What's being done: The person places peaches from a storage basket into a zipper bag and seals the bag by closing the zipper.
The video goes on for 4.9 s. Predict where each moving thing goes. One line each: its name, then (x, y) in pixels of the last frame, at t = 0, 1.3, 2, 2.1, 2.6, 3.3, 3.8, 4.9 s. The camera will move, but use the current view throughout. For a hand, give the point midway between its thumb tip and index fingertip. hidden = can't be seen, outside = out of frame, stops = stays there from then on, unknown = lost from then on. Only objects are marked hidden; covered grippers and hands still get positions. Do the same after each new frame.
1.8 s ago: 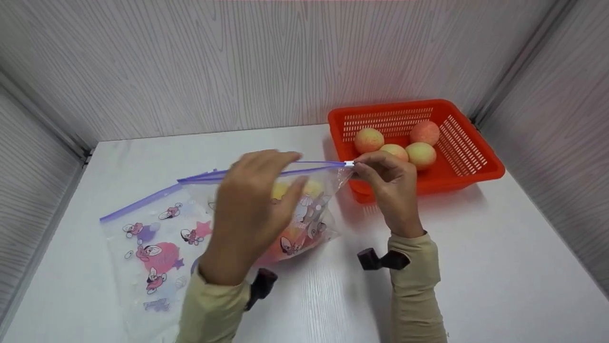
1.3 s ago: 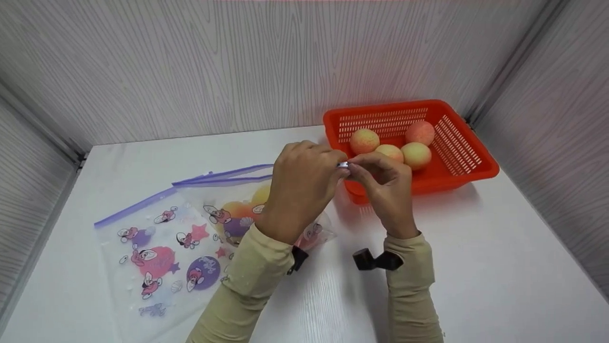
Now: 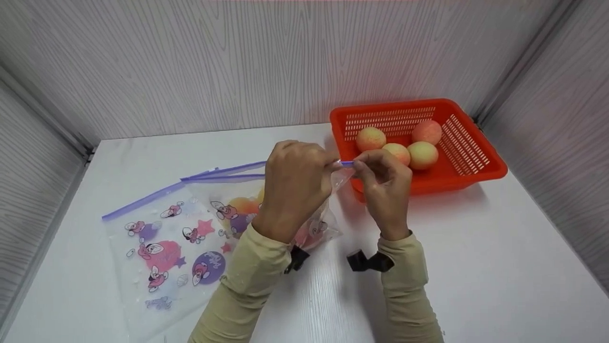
printed zipper bag with purple zip: (251, 210) (295, 219) (283, 217) (281, 215) (273, 216) stops
left hand: (332, 157) (309, 160) (283, 164) (279, 165) (254, 168) (224, 174) (199, 180) (191, 178)

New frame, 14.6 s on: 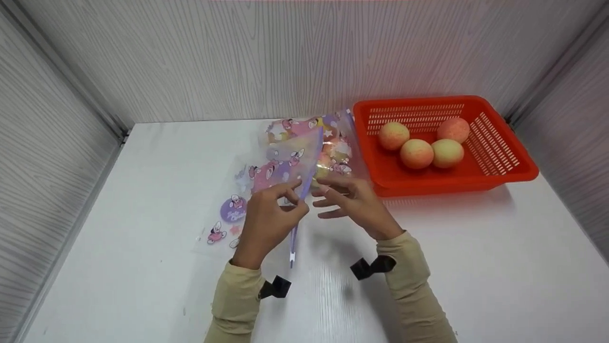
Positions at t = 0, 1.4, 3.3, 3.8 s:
printed zipper bag with purple zip: (257, 202) (262, 214) (279, 207) (277, 216)
left hand: (299, 201) (310, 183) (283, 187) (290, 189)
right hand: (313, 180) (309, 179) (357, 170) (424, 108)

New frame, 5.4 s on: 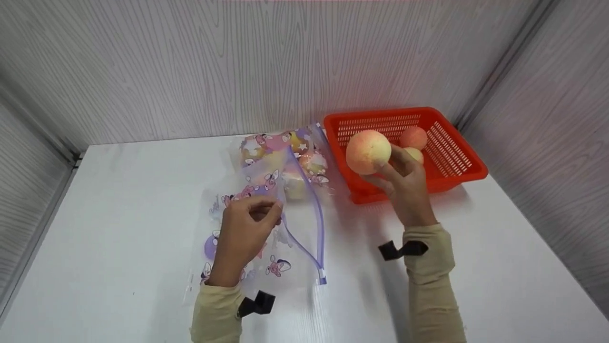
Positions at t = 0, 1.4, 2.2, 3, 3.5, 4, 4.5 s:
printed zipper bag with purple zip: (259, 232) (256, 232) (242, 237) (255, 239) (255, 234) (261, 237) (260, 235)
yellow-pink peach: (368, 152) (311, 191) (267, 231) (250, 242) hidden hidden hidden
left hand: (279, 201) (276, 198) (273, 196) (263, 193) (253, 193) (260, 192) (260, 192)
right hand: (373, 146) (314, 183) (322, 176) (308, 204) (307, 200) (388, 145) (401, 150)

